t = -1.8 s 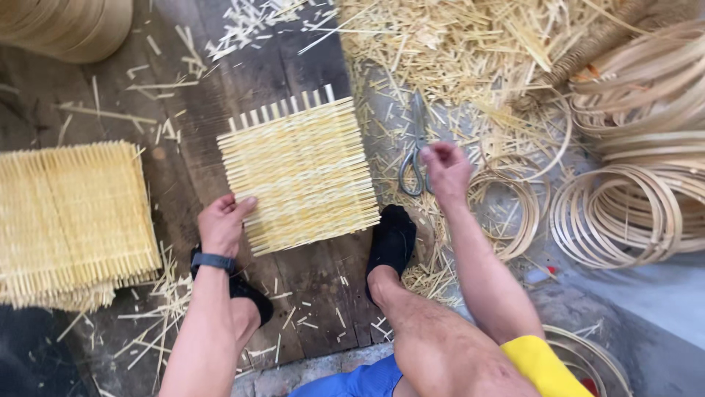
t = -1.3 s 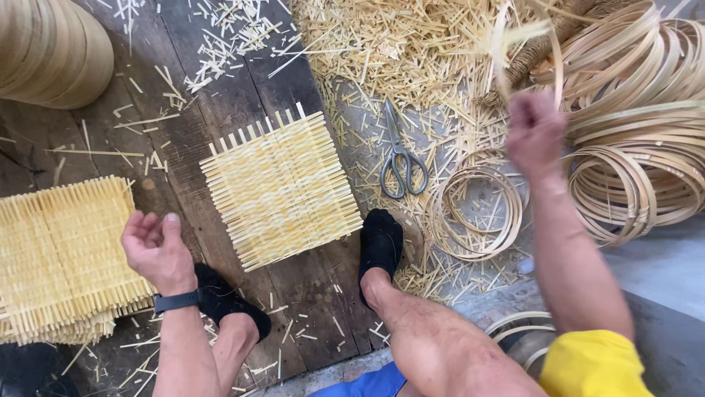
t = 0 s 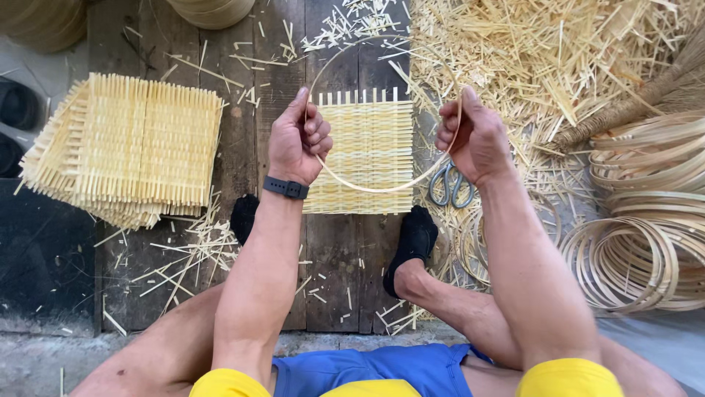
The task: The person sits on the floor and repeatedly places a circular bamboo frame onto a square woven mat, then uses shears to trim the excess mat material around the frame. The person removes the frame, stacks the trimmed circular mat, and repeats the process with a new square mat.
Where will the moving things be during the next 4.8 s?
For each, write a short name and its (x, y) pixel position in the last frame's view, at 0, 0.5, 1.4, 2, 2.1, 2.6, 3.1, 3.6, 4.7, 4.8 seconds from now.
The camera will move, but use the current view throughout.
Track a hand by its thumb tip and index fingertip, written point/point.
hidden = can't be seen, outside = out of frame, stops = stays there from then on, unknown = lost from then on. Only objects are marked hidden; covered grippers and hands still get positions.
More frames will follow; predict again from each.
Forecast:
woven bamboo mat: (359, 154) (359, 154) (359, 154) (359, 154) (359, 154) (355, 150) (352, 150) (356, 147) (354, 169) (350, 167)
thin bamboo hoop: (383, 114) (348, 162) (352, 166) (352, 173) (352, 171) (358, 173) (357, 171) (359, 169) (357, 182) (353, 179)
left hand: (300, 91)/(309, 113) (301, 157)/(297, 151) (306, 169)/(301, 166) (307, 171)/(303, 169) (306, 168)/(300, 164) (347, 121)/(347, 122) (348, 119)/(348, 117) (349, 116)/(348, 118) (313, 113)/(306, 103) (302, 138)/(292, 135)
right hand: (466, 93)/(450, 118) (394, 157)/(400, 152) (395, 161)/(400, 155) (391, 166)/(394, 161) (388, 171)/(393, 160) (345, 198)/(335, 167) (347, 207)/(333, 166) (344, 204)/(331, 164) (328, 120)/(341, 132) (318, 133)/(337, 136)

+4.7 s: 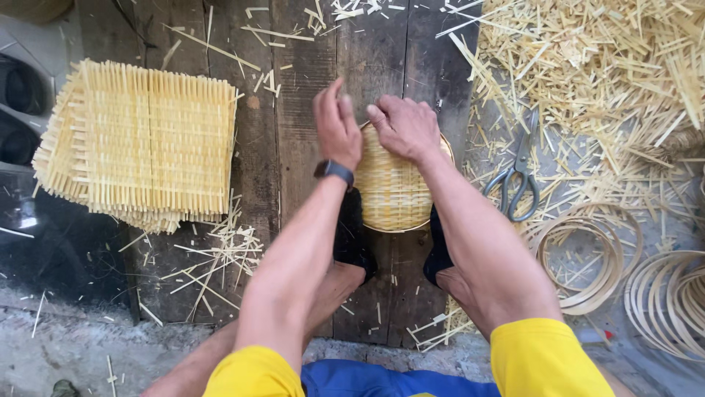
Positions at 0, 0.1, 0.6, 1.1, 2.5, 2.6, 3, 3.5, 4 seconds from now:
woven bamboo mat: (397, 179) (392, 175) (394, 176) (464, 147) (416, 198) (412, 197) (421, 195) stops
thin bamboo hoop: (398, 176) (393, 173) (396, 174) (458, 151) (412, 196) (410, 195) (420, 193) (421, 194) (425, 193)
grey metal shears: (520, 169) (520, 169) (520, 169) (520, 169) (486, 191) (474, 185) (479, 173) (487, 175) (491, 173)
left hand: (348, 96)/(339, 79) (333, 129)/(321, 123) (341, 137)/(333, 139) (427, 164)/(428, 141) (443, 212)/(401, 161) (445, 211)/(403, 160) (441, 222)/(426, 162) (428, 231)/(437, 164) (458, 213)/(438, 163)
right hand: (368, 108)/(383, 118) (353, 124)/(377, 124) (357, 116)/(379, 94) (681, 246)/(677, 233) (482, 217)/(511, 201) (485, 207)/(512, 198) (500, 193)/(521, 188) (508, 183)/(518, 185) (503, 183)/(518, 183)

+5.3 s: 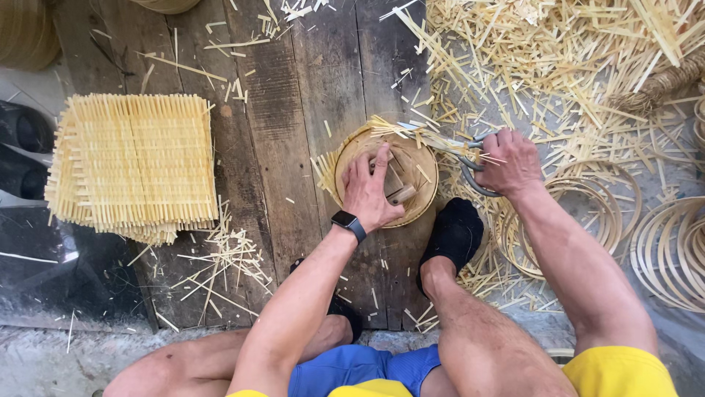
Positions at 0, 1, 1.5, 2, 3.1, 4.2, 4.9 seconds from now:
woven bamboo mat: (384, 175) (393, 173) (392, 174) (390, 177) (389, 181) (399, 183) (397, 184)
thin bamboo hoop: (387, 175) (393, 175) (392, 175) (390, 177) (389, 181) (399, 183) (397, 184)
grey metal shears: (457, 148) (448, 143) (445, 141) (449, 138) (457, 146) (535, 102) (535, 102)
round wooden mold with handle: (388, 176) (394, 176) (393, 176) (391, 178) (390, 183) (398, 186) (397, 188)
left hand: (399, 208)/(387, 143) (400, 212)/(411, 151) (391, 214)/(414, 155) (379, 217)/(419, 167) (394, 220)/(419, 177) (386, 137)/(382, 133) (352, 185)/(350, 185)
right hand: (476, 159)/(491, 147) (481, 158)/(492, 143) (475, 162)/(485, 142) (473, 157)/(487, 140) (483, 145)/(492, 142) (435, 159)/(442, 159) (439, 191)/(439, 189)

